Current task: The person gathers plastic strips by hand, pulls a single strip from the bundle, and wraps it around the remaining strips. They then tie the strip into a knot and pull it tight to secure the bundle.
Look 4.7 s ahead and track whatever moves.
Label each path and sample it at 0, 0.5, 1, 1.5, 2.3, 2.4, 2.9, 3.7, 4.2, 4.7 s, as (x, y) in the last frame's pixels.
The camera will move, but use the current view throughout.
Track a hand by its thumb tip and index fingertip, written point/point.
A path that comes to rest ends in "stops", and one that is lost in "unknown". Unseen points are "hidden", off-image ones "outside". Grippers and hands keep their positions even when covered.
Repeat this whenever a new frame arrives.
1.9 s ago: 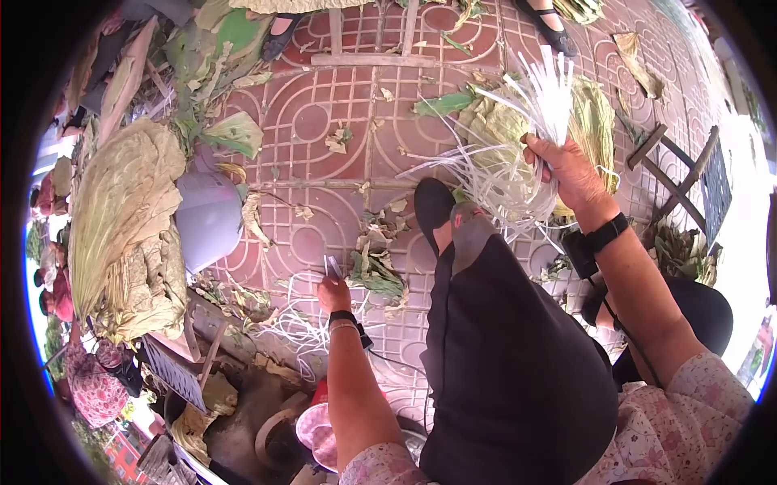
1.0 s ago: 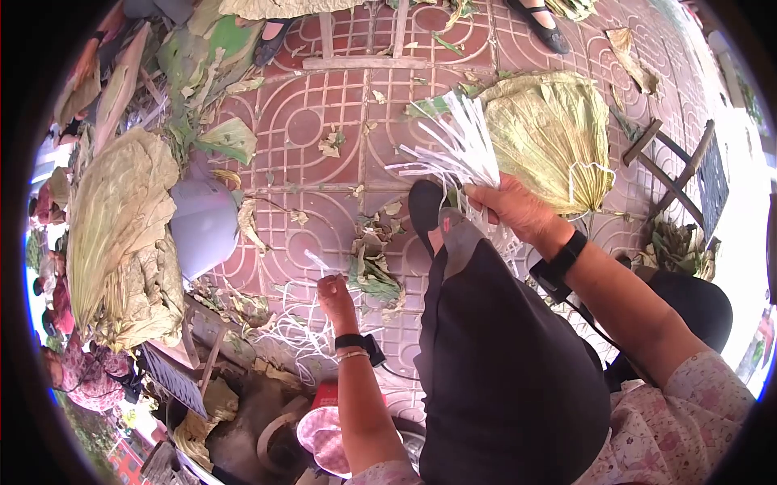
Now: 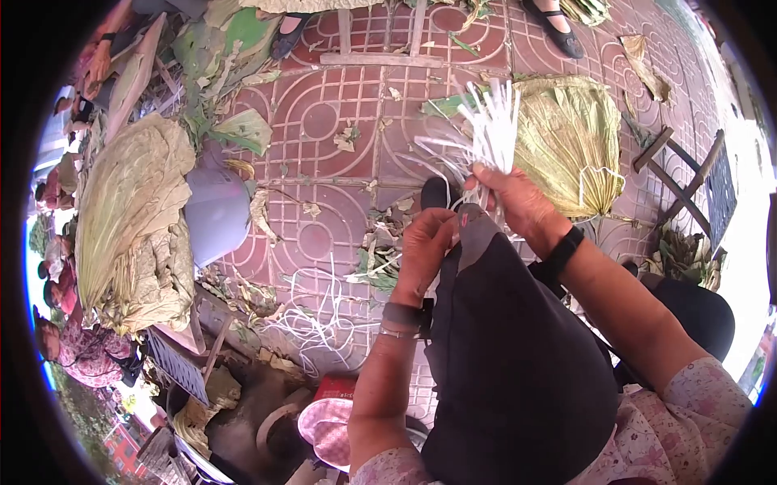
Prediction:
bundle of white plastic strips: (492, 164) (550, 144) (481, 181) (514, 153) (511, 147) (511, 146) (535, 136) (555, 124) (557, 137) (533, 155)
white plastic strip: (333, 279) (333, 277) (444, 208) (480, 191) (486, 184) (486, 184) (471, 197) hidden hidden hidden
left hand: (453, 220)/(454, 216) (344, 282)/(335, 286) (432, 234)/(432, 225) (450, 248)/(452, 238) (450, 249)/(451, 242) (450, 248)/(451, 243) (432, 242)/(433, 233) (454, 218)/(455, 206) (338, 286)/(328, 284) (343, 282)/(337, 284)
right hand: (477, 166)/(473, 173) (540, 132)/(532, 137) (467, 189)/(464, 199) (502, 147)/(491, 154) (501, 144)/(484, 140) (500, 144)/(482, 141) (528, 125)/(514, 126) (543, 105)/(530, 111) (544, 124)/(543, 131) (516, 146)/(522, 158)

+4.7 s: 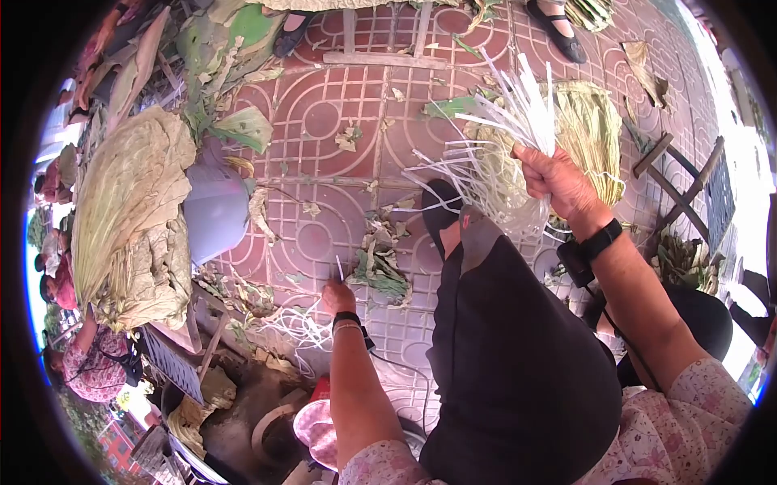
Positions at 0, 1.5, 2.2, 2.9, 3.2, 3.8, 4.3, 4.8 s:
bundle of white plastic strips: (538, 158) (590, 139) (541, 162) (504, 157) (543, 155) (535, 162) (542, 174) (506, 171)
white plastic strip: (340, 273) (319, 296) (343, 278) (486, 184) hidden hidden hidden hidden
white plastic strip: hidden hidden hidden hidden (288, 322) (330, 309) (339, 308) (322, 297)
left hand: (341, 282)/(336, 285) (317, 300)/(298, 292) (338, 273)/(340, 271) (468, 181)/(467, 160) (326, 287)/(314, 285) (373, 304)/(361, 301) (313, 311)/(310, 321) (325, 296)/(322, 298)
right hand: (521, 149)/(527, 161) (585, 119)/(572, 119) (525, 154)/(521, 160) (489, 159)/(481, 163) (534, 145)/(525, 151) (518, 152)/(516, 157) (522, 169)/(526, 173) (488, 176)/(490, 181)

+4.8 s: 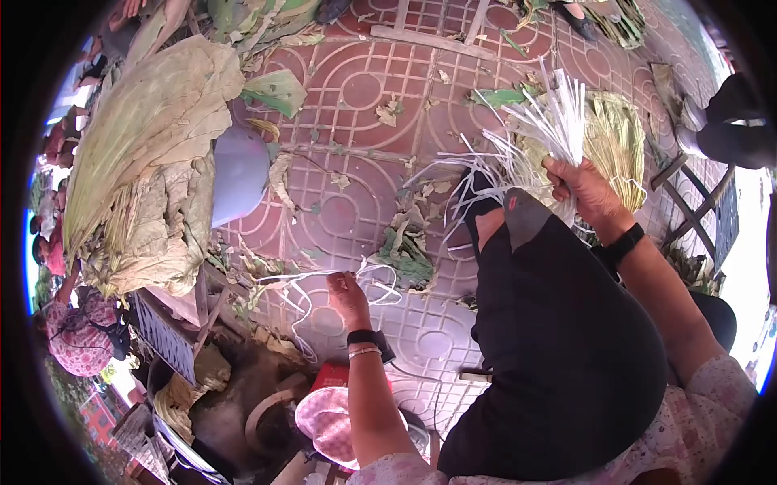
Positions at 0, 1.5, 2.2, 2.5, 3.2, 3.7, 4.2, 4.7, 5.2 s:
bundle of white plastic strips: (566, 160) (700, 187) (756, 266) (764, 300) (756, 325) (748, 336) (745, 342) (753, 343) (755, 329)
white plastic strip: (346, 274) (717, 171) hidden hidden hidden hidden hidden hidden hidden
left hand: (346, 274)/(342, 276) (664, 120)/(654, 121) (740, 285)/(734, 257) (761, 320)/(751, 315) (745, 358)/(736, 357) unknown
right hand: (550, 162)/(549, 168) (699, 181)/(683, 177) (763, 265)/(753, 254) unknown

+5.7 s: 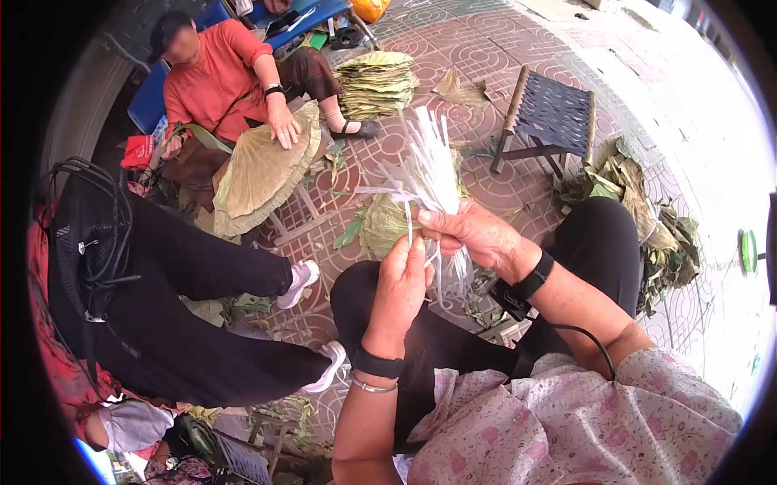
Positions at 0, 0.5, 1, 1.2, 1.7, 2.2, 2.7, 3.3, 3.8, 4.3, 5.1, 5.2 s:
bundle of white plastic strips: (443, 206) (476, 176) (523, 156) (485, 172) (438, 203) (412, 224) (403, 226) (416, 209) (434, 183) (430, 183) (424, 191) (421, 199)
white plastic strip: (409, 228) (445, 241) hidden hidden hidden hidden hidden hidden hidden hidden hidden hidden
white plastic strip: hidden hidden hidden hidden hidden (382, 409) (302, 281) (386, 239) (383, 232) (386, 238) hidden hidden
left hand: (421, 238)/(433, 236) (442, 261)/(452, 267) (331, 334)/(339, 333) (396, 371)/(396, 368) (375, 373)/(367, 376) (402, 382)/(398, 385) (309, 291)/(313, 285) (353, 265)/(364, 250) (345, 275)/(350, 265) (346, 301)/(349, 292) (405, 384)/(405, 378) (403, 379)/(403, 375)
right hand: (423, 215)/(417, 218) (471, 157)/(459, 165) (534, 116)/(527, 120) (481, 140)/(473, 144) (426, 199)/(425, 203) (401, 222)/(401, 227) (393, 224)/(393, 232) (402, 203)/(396, 207) (422, 175)/(410, 177) (417, 177)/(410, 181) (412, 195)/(409, 202) (408, 206)/(407, 213)

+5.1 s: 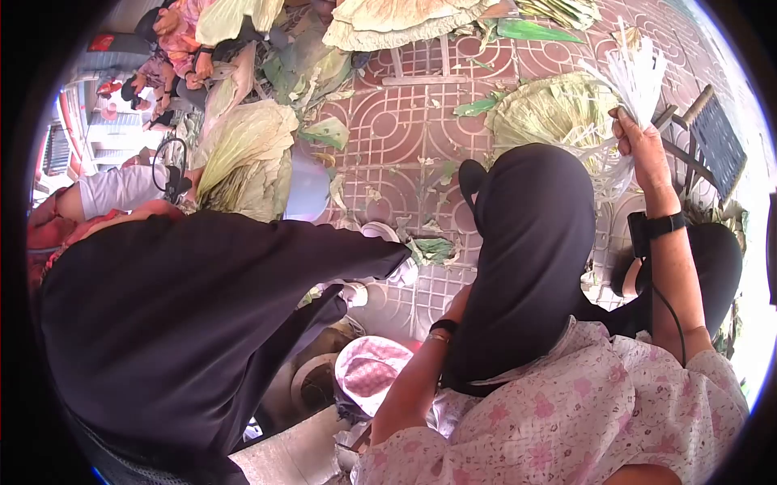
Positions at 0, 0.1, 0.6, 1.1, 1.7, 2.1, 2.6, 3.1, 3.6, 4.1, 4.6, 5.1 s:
bundle of white plastic strips: (634, 119) (624, 123) (609, 115) (495, 222) (529, 220) (543, 224) (544, 248) (468, 249) (413, 271) (523, 175) (461, 149) (454, 139)
left hand: (487, 297)/(486, 290) (485, 290)/(482, 285) (488, 228)/(474, 205) (546, 229)/(533, 180) (549, 192)/(553, 174) (549, 200)/(547, 154) (500, 176)/(524, 203) (363, 194)/(394, 203) (299, 226)/(324, 226) (360, 272)/(366, 271) (359, 310)/(352, 317) (369, 307)/(364, 308)
right hand: (620, 113)/(611, 116) (609, 119)/(600, 124) (595, 127)/(587, 135) (526, 220)/(534, 202) (561, 249)/(567, 220) (560, 261)/(563, 222) (550, 304)/(558, 293) (513, 289)/(518, 292) (475, 312)/(481, 292) (518, 196)/(522, 207) (462, 169)/(472, 183) (461, 159)/(465, 170)

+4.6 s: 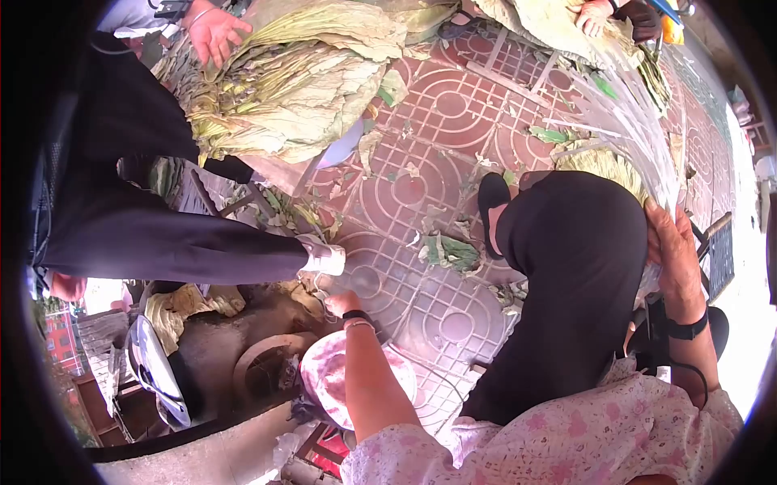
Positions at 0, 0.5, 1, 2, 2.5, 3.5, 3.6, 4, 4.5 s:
bundle of white plastic strips: (659, 188) (647, 174) (629, 164) (527, 153) (525, 156) (547, 144) (551, 144) (552, 149) (532, 153)
white plastic strip: (321, 286) (326, 292) (339, 298) (500, 162) (499, 161) (447, 199) hidden hidden hidden
left hand: (343, 293)/(331, 298) (349, 291)/(340, 290) (349, 292)/(345, 295) (509, 186)/(515, 180) (503, 183)/(505, 175) (401, 224)/(398, 221) (359, 245)/(345, 241) (329, 264)/(315, 257) (325, 261)/(321, 259)
right hand: (652, 205)/(651, 219) (647, 194)/(642, 204) (636, 179)/(622, 192) (522, 161)/(515, 171) (520, 165)/(519, 174) (543, 143)/(540, 149) (547, 146)/(544, 152) (546, 157)/(546, 161) (525, 159)/(523, 154)

